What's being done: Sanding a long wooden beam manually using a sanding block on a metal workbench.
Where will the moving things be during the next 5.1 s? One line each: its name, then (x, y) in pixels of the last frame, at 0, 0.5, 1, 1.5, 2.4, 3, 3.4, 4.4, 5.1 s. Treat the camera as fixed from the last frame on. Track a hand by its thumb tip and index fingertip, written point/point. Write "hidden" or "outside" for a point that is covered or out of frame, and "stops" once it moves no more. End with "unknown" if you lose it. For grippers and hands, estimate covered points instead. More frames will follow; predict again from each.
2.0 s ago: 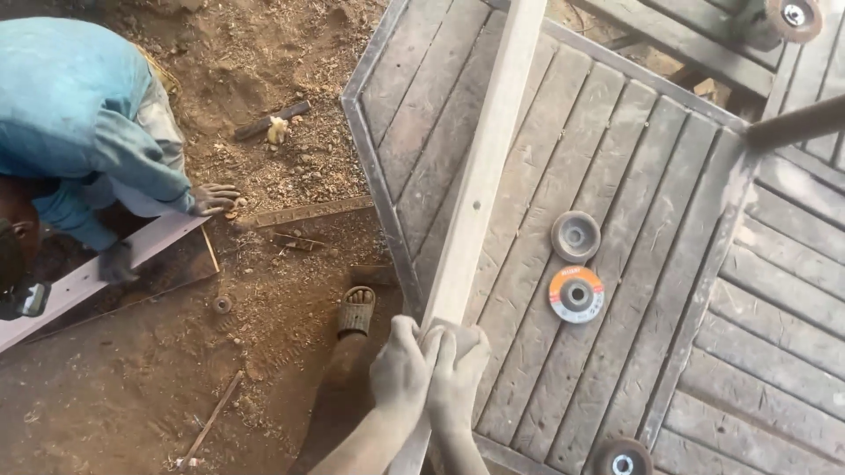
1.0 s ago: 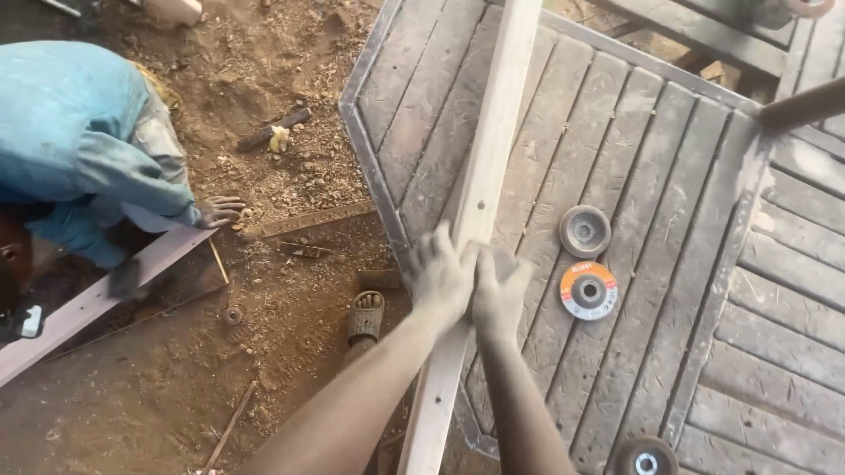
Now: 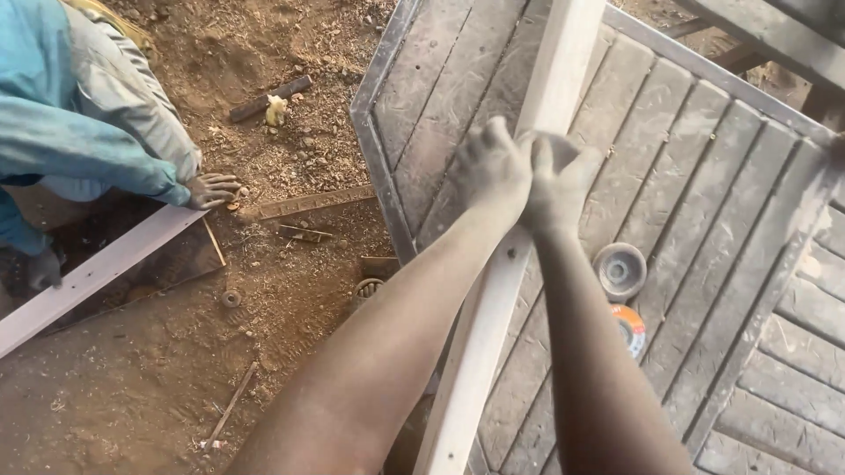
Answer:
folded grey sandpaper: (545, 150) (550, 143) (494, 322) (463, 440) (585, 14) (517, 234) (498, 312) (514, 254) (525, 209)
left hand: (534, 135)/(499, 125) (541, 134)/(512, 146) (488, 320)/(462, 315) (453, 433)/(430, 431) (582, 2)/(547, 20) (518, 236)/(479, 234) (501, 312)/(459, 305) (514, 246)/(477, 228) (526, 203)/(483, 183)
right hand: (532, 147)/(562, 152) (571, 135)/(583, 148) (507, 322)/(519, 326) (482, 451)/(488, 433) (609, 15)/(606, 38) (530, 225)/(543, 236) (506, 309)/(519, 315) (525, 250)/(530, 262) (534, 208)/(539, 216)

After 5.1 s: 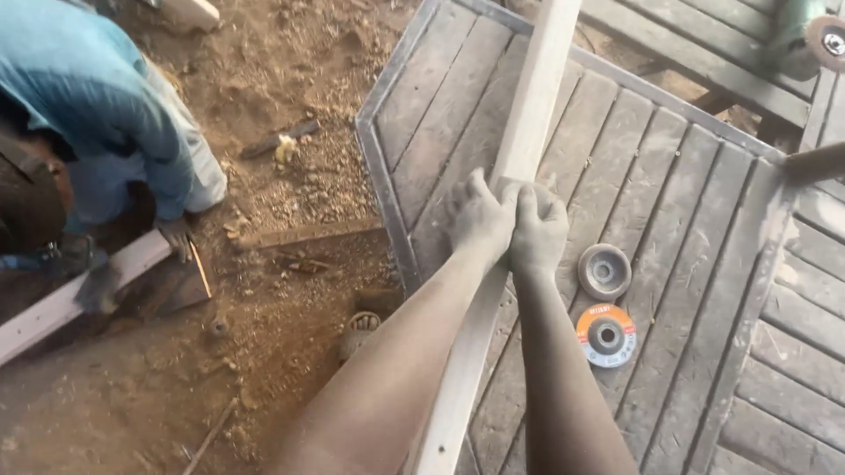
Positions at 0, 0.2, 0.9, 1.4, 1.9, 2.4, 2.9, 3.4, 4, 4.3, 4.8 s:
folded grey sandpaper: (515, 194) (510, 230) (519, 163) (554, 43) (517, 161) (444, 465) (488, 293) (544, 67) (485, 273) (477, 323) (491, 277)
left hand: (515, 183)/(475, 174) (504, 215)/(474, 204) (510, 152)/(480, 143) (548, 21)/(518, 34) (516, 155)/(486, 151) (431, 448)/(408, 419) (479, 282)/(451, 244) (537, 54)/(512, 71) (476, 270)/(455, 266) (459, 311)/(445, 316) (474, 243)/(463, 260)
right hand: (523, 191)/(528, 202) (517, 228)/(519, 248) (526, 156)/(530, 176) (569, 29)/(576, 68) (532, 151)/(544, 173) outside/(438, 450) (498, 278)/(518, 285) (559, 57)/(565, 89) (484, 291)/(497, 273) (481, 331)/(487, 334) (510, 264)/(507, 284)

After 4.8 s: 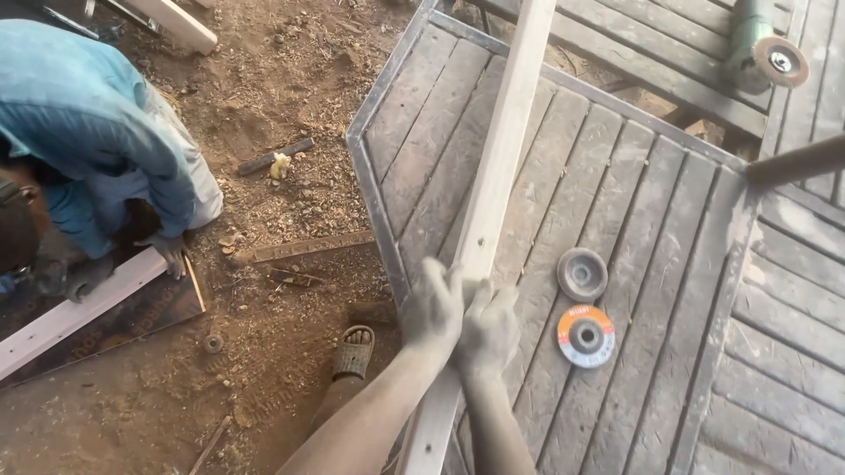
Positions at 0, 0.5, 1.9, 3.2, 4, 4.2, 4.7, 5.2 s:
folded grey sandpaper: (473, 293) (529, 65) (479, 254) (522, 122) (480, 272) (483, 282) (504, 187) (527, 95)
left hand: (455, 261)/(447, 278) (513, 30)/(500, 54) (464, 223)/(454, 237) (506, 98)/(490, 111) (477, 257)/(447, 261) (479, 261)/(450, 266) (495, 164)/(469, 171) (519, 74)/(495, 85)
right hand: (490, 280)/(489, 299) (551, 55)/(546, 76) (501, 237)/(497, 254) (540, 113)/(529, 136) (494, 265)/(486, 281) (490, 273)/(484, 290) (510, 175)/(506, 185) (532, 86)/(526, 113)

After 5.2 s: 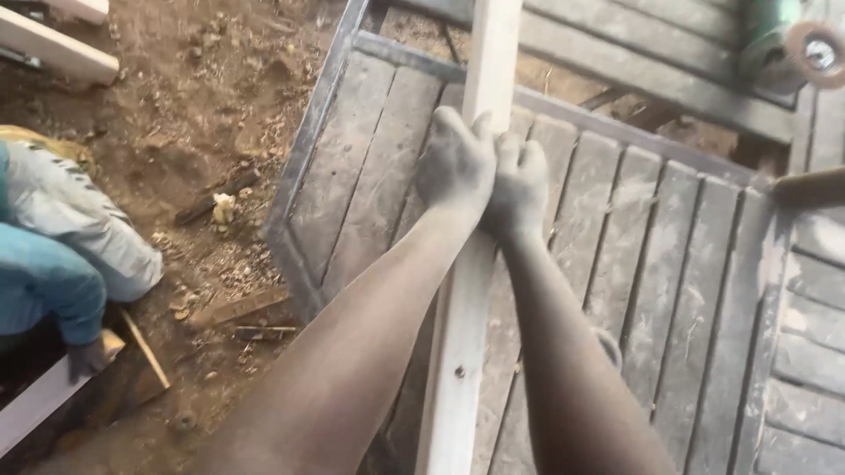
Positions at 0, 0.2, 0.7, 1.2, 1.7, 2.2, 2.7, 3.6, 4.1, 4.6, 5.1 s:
folded grey sandpaper: (499, 145) (499, 144) (484, 294) (459, 426) (462, 369) (467, 373) (471, 348) (473, 254) (481, 171) (475, 243) (473, 273)
left hand: (484, 118)/(454, 131) (479, 124)/(454, 139) (470, 272)/(442, 275) (459, 418)/(425, 401) (456, 345)/(431, 338) (465, 365)/(424, 349) (467, 339)/(428, 322) (467, 251)/(435, 250) (481, 152)/(448, 156) (475, 230)/(443, 222) (468, 266)/(446, 251)
right hand: (504, 135)/(500, 168) (504, 142)/(492, 173) (478, 286)/(474, 291) (471, 405)/(473, 428) (479, 337)/(482, 359) (488, 347)/(484, 362) (488, 336)/(484, 341) (470, 261)/(482, 274) (497, 160)/(499, 175) (491, 238)/(495, 244) (484, 267)/(484, 282)

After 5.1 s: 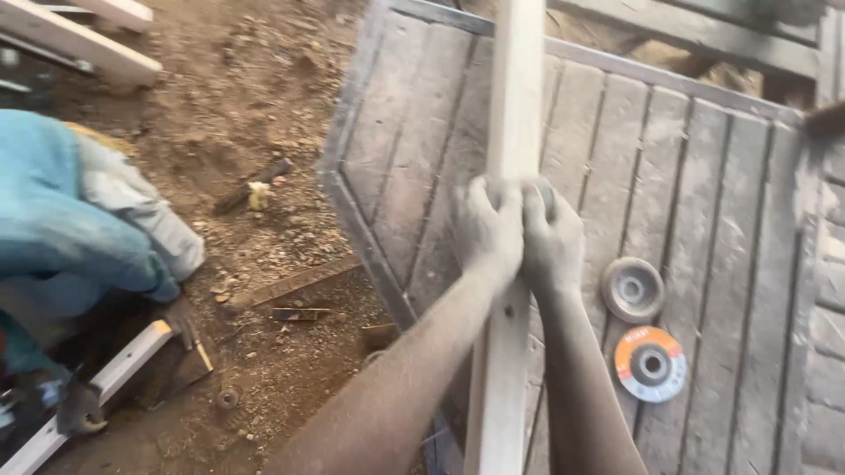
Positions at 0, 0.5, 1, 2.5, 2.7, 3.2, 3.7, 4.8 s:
folded grey sandpaper: (516, 195) (505, 329) (513, 129) (516, 101) (514, 127) (515, 172) (517, 186) (516, 206)
left hand: (514, 183)/(488, 181) (504, 318)/(475, 301) (520, 104)/(481, 101) (520, 68)/(486, 88) (514, 103)/(478, 120) (514, 157)/(482, 164) (520, 150)/(468, 155) (521, 183)/(472, 167)
right hand: (528, 186)/(526, 207) (517, 319)/(524, 339) (533, 133)/(541, 134) (534, 86)/(534, 111) (528, 116)/(529, 128) (539, 160)/(529, 183) (532, 169)/(527, 178) (530, 193)/(526, 198)

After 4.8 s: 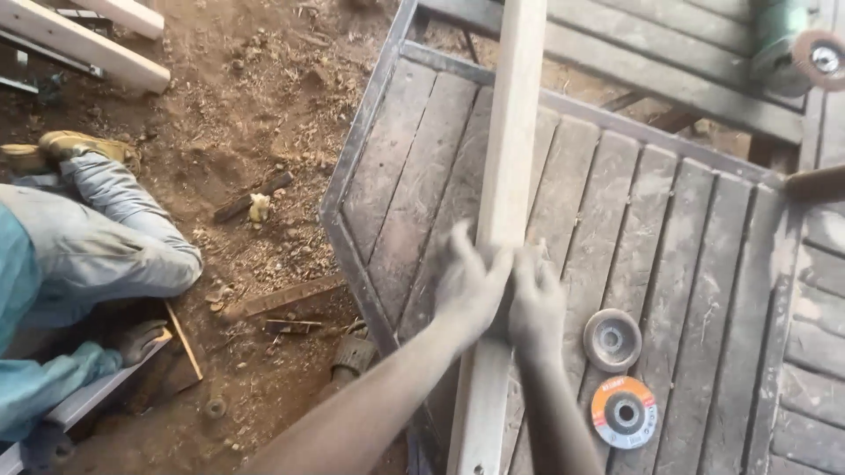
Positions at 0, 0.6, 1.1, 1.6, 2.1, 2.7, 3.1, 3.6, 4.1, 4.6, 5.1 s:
folded grey sandpaper: (508, 264) (524, 332) (518, 376) (537, 322) (514, 301) (510, 307) (518, 227) (517, 241) (523, 145) (525, 154) (521, 155)
left hand: (513, 247)/(469, 223) (508, 311)/(494, 318) (488, 361)/(498, 356) (494, 286)/(484, 284) (500, 291)/(481, 298) (490, 282)/(474, 297) (511, 200)/(483, 211) (507, 211)/(484, 225) (522, 116)/(495, 134) (513, 132)/(498, 157) (504, 143)/(498, 142)
right hand: (521, 252)/(518, 254) (560, 315)/(554, 302) (516, 372)/(553, 337) (546, 333)/(553, 340) (517, 307)/(549, 281) (508, 298)/(527, 302) (520, 211)/(535, 223) (518, 226)/(534, 240) (528, 133)/(546, 149) (525, 142)/(541, 160) (525, 145)/(527, 165)

